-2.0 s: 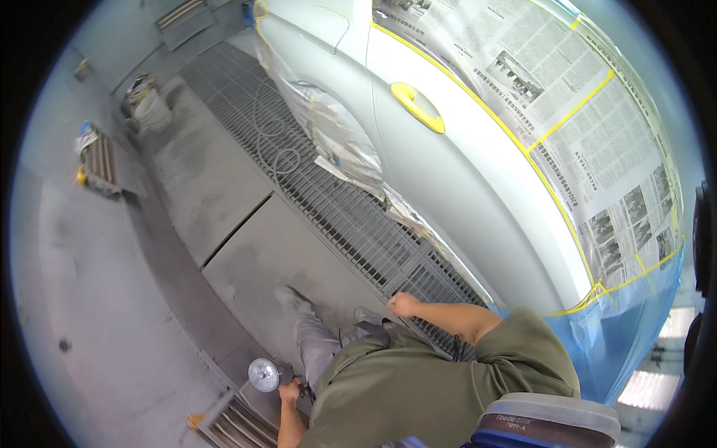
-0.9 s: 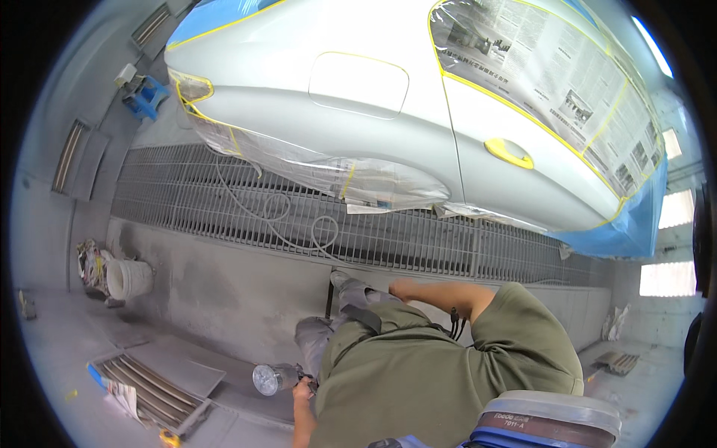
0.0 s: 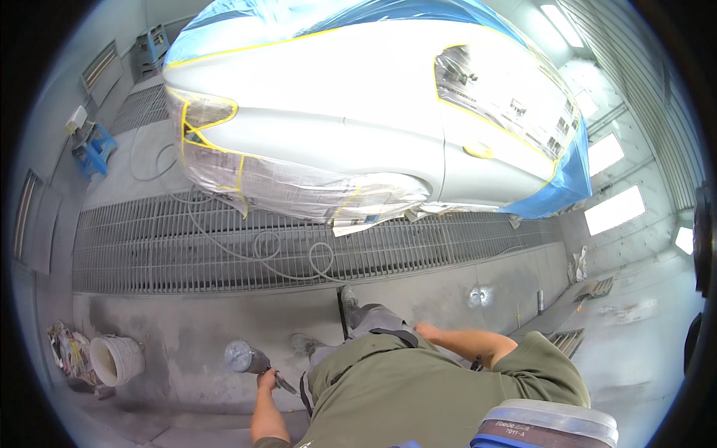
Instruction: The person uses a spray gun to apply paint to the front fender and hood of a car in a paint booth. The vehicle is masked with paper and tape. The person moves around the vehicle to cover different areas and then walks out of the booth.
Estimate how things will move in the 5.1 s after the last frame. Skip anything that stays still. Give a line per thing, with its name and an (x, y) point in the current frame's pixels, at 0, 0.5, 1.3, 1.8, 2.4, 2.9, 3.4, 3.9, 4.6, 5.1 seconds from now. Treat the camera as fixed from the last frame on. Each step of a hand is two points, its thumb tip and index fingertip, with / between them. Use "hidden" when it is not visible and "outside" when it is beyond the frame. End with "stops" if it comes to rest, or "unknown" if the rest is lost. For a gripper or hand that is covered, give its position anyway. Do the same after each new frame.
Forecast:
gray spray gun with paint cup: (254, 362) (289, 379) (272, 381) (246, 388) (217, 350) (226, 348) (211, 323) (223, 300) (241, 305) (246, 300)
left hand: (273, 370)/(276, 373) (308, 386)/(310, 391) (294, 389)/(296, 393) (271, 397)/(272, 399) (234, 354)/(236, 359) (242, 355)/(244, 359) (218, 323)/(212, 318) (219, 308)/(215, 310) (229, 318)/(223, 318) (233, 315)/(227, 313)
right hand: (411, 338)/(414, 336) (415, 328)/(417, 327) (401, 332)/(396, 329) (352, 326)/(351, 325) (267, 305)/(281, 288) (268, 314)/(283, 295) (267, 316)/(280, 298) (262, 321)/(279, 305) (269, 326)/(286, 312) (273, 325)/(289, 311)

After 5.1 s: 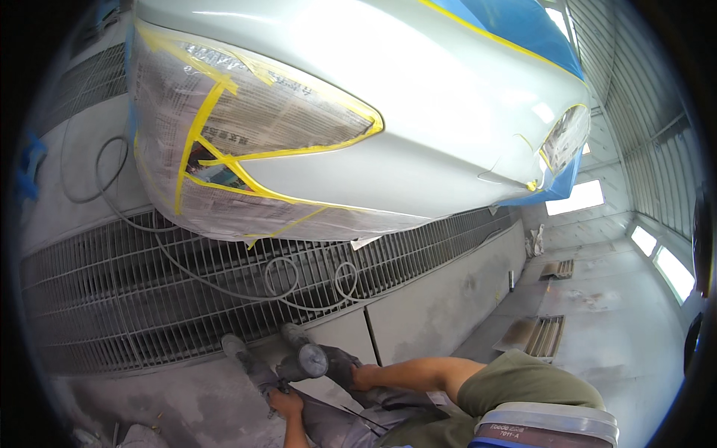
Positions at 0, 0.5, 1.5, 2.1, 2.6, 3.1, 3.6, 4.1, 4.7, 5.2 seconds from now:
gray spray gun with paint cup: (298, 367) (296, 367) (300, 369) (268, 370) (195, 382) (129, 368) (114, 340) (74, 329) (79, 324) (105, 339)
left hand: (290, 391)/(280, 391) (289, 388)/(280, 390) (289, 391)/(282, 390) (266, 392)/(255, 390) (193, 412)/(187, 411) (124, 406)/(117, 400) (101, 372)/(96, 364) (69, 364)/(69, 360) (74, 365)/(75, 358) (98, 379)/(91, 375)
right hand: (349, 390)/(353, 365) (351, 391)/(354, 367) (351, 388)/(355, 364) (346, 400)/(348, 389) (287, 426)/(287, 419) outside outside outside (225, 442)/(225, 436) (254, 443)/(253, 436)

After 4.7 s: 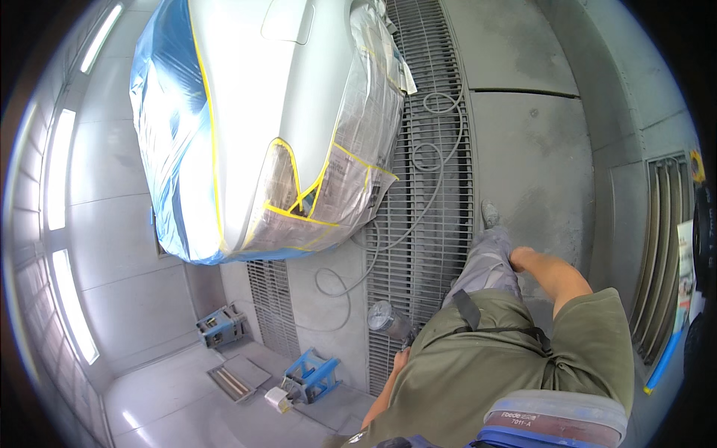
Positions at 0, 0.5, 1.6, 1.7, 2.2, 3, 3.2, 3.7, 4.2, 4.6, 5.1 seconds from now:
gray spray gun with paint cup: (393, 326) (402, 308) (400, 308) (400, 309) (412, 324) (401, 324) (396, 320) (394, 314) (386, 324) (393, 308) (423, 257)
left hand: (410, 347)/(411, 347) (418, 330)/(418, 336) (411, 329)/(411, 334) (412, 333)/(411, 338) (427, 342)/(432, 343) (416, 342)/(421, 345) (410, 339)/(414, 342) (405, 336)/(406, 338) (405, 343)/(404, 345) (410, 334)/(405, 337) (432, 294)/(425, 295)
right hand: (519, 270)/(518, 266) (524, 245)/(522, 242) (523, 266)/(519, 257) (526, 270)/(521, 260) (526, 266)/(532, 259) (519, 278)/(522, 273) (518, 288)/(518, 279) (515, 299)/(512, 290) (519, 308)/(516, 300) (532, 322)/(530, 315) (537, 313)/(536, 312)

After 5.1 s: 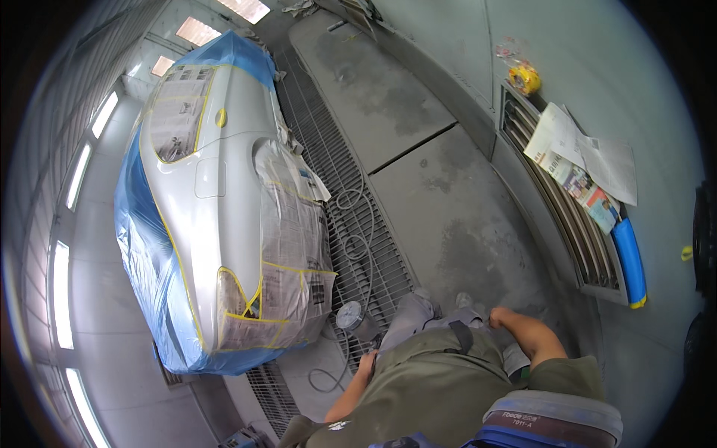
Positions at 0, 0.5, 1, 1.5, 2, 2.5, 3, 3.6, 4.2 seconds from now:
gray spray gun with paint cup: (360, 325) (368, 287) (351, 197) (368, 190) (319, 124) (339, 110) (349, 95) (328, 92) (334, 97)
left hand: (378, 351)/(377, 355) (379, 311)/(379, 319) (360, 215)/(362, 224) (392, 185)/(401, 192) (332, 118)/(339, 123) (356, 91)/(360, 94) (363, 77)/(368, 81) (340, 77)/(349, 83) (347, 80)/(357, 86)
right hand: (495, 325)/(495, 324) (493, 279)/(492, 276) (454, 150)/(456, 151) (401, 89)/(404, 92) (335, 70)/(338, 72) (322, 67)/(325, 70) (335, 59)/(338, 62) (338, 58)/(341, 61) (339, 57)/(343, 59)

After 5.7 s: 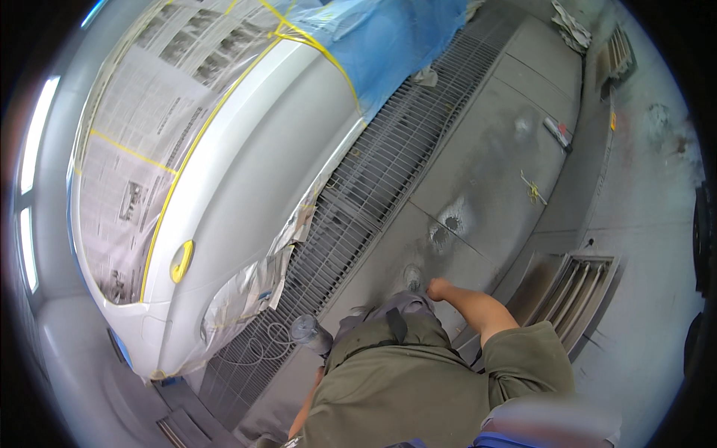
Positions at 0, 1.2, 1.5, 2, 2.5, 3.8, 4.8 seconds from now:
gray spray gun with paint cup: (315, 338) (322, 331) (336, 318) (333, 272) (414, 202) (450, 131) (463, 133)
left hand: (331, 359)/(330, 367) (336, 357)/(334, 363) (338, 344)/(337, 349) (332, 297)/(325, 303) (413, 211)/(405, 215) (447, 142)/(439, 144) (461, 140)/(450, 141)
right hand: (429, 291)/(432, 290) (440, 295)/(439, 296) (435, 288)/(434, 288) (457, 233)/(459, 232) (480, 206)/(478, 207) (490, 154)/(487, 160) (506, 159)/(502, 168)

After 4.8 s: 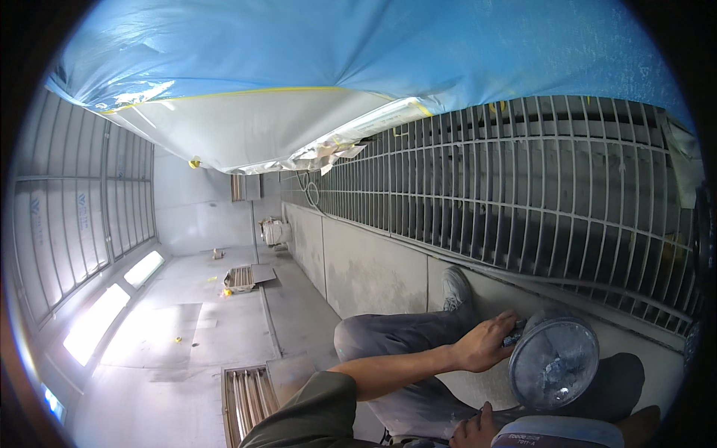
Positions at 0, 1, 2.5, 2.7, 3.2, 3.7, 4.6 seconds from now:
gray spray gun with paint cup: (544, 353) (517, 302) (453, 233) (471, 228) (490, 206) (484, 238) (482, 387)
left hand: (509, 355)/(520, 321) (511, 355)/(519, 340) (482, 303)/(502, 306) (498, 299)/(513, 305) (518, 287)/(532, 297) (508, 314)/(522, 321) (446, 419)/(449, 390)
right hand: (452, 443)/(457, 429) (489, 440)/(483, 435) (564, 297)/(566, 265) (572, 289)/(564, 263) (588, 277)/(580, 250) (578, 288)/(575, 260) (535, 416)/(553, 401)

